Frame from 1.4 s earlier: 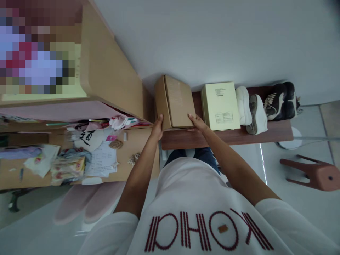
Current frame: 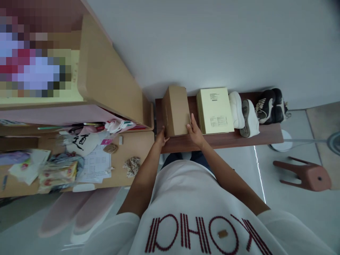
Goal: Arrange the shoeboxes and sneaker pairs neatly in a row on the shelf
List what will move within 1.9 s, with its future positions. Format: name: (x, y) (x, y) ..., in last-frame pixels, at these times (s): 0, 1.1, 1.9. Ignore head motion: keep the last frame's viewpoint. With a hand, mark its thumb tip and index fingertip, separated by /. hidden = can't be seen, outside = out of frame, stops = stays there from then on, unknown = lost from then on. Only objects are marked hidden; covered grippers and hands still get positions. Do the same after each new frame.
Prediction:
left hand: (165, 125)/(166, 126) (164, 124)/(158, 120) (169, 122)/(160, 115)
right hand: (188, 125)/(191, 113) (185, 122)/(184, 119) (210, 120)/(212, 113)

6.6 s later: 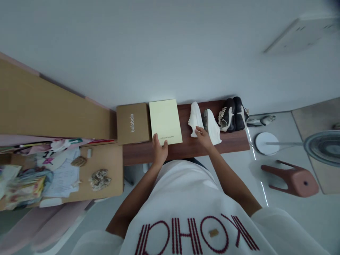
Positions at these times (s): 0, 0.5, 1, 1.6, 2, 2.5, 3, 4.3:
white sneaker: (195, 118) (196, 119) (195, 119) (190, 118) stops
white sneaker: (212, 126) (211, 127) (211, 125) (206, 117) stops
black sneaker with cream stripe: (227, 115) (227, 115) (227, 115) (227, 115) (227, 115) (227, 115) (228, 114) (222, 112)
left hand: (166, 141)/(158, 133) (198, 136)/(191, 130) (198, 133)/(195, 130) (197, 134)/(196, 132) (197, 133)/(196, 132) (197, 132)/(195, 129) (225, 132)/(222, 126) (227, 125)/(227, 126)
right hand: (195, 130)/(195, 128) (214, 142)/(217, 139) (210, 140)/(214, 141) (205, 134)/(206, 133) (203, 133)/(204, 132) (203, 132)/(204, 131) (236, 127)/(240, 126) (234, 125)/(231, 127)

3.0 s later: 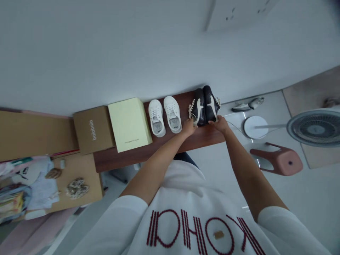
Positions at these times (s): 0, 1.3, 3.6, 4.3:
black sneaker with cream stripe: (198, 107) (190, 106) (193, 109) (195, 111)
left hand: (197, 128)/(194, 121) (197, 120)/(199, 121) (188, 127)/(189, 123) (160, 129)/(162, 128)
right hand: (208, 121)/(213, 118) (206, 119)/(203, 121) (212, 117)/(210, 118) (171, 128)/(173, 129)

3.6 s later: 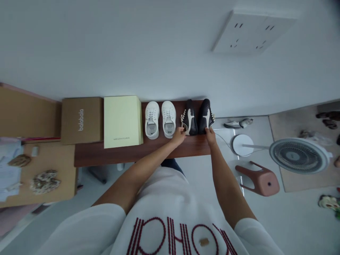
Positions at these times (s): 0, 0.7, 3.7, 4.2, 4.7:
brown shoebox: (82, 120) (82, 120) (90, 121) (92, 121) (83, 131)
pale yellow shoebox: (123, 121) (123, 121) (135, 122) (124, 125) (124, 125)
white sneaker: (152, 120) (152, 119) (146, 125) stops
white sneaker: (169, 119) (169, 118) (155, 136) stops
left hand: (181, 134)/(183, 130) (154, 132)/(155, 131) (76, 137)/(77, 131) unknown
right hand: (206, 128)/(204, 129) (165, 132)/(166, 134) (147, 131)/(151, 124) (97, 133)/(108, 130) (83, 136)/(102, 129)

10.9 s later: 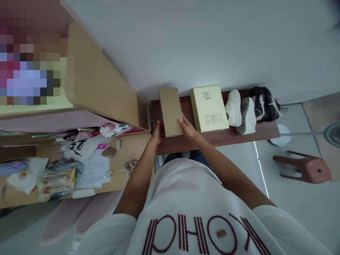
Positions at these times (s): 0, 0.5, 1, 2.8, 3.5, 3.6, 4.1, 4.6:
right hand: (179, 118)/(180, 111) (191, 115)/(192, 109) unknown

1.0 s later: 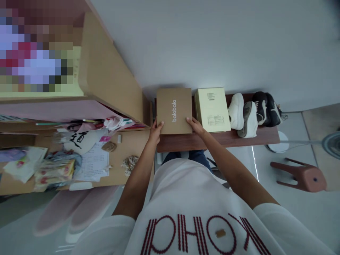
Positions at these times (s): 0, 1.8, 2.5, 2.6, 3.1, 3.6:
left hand: (163, 122)/(160, 116) (163, 117)/(151, 112) (207, 119)/(196, 114) (206, 118)/(193, 114) unknown

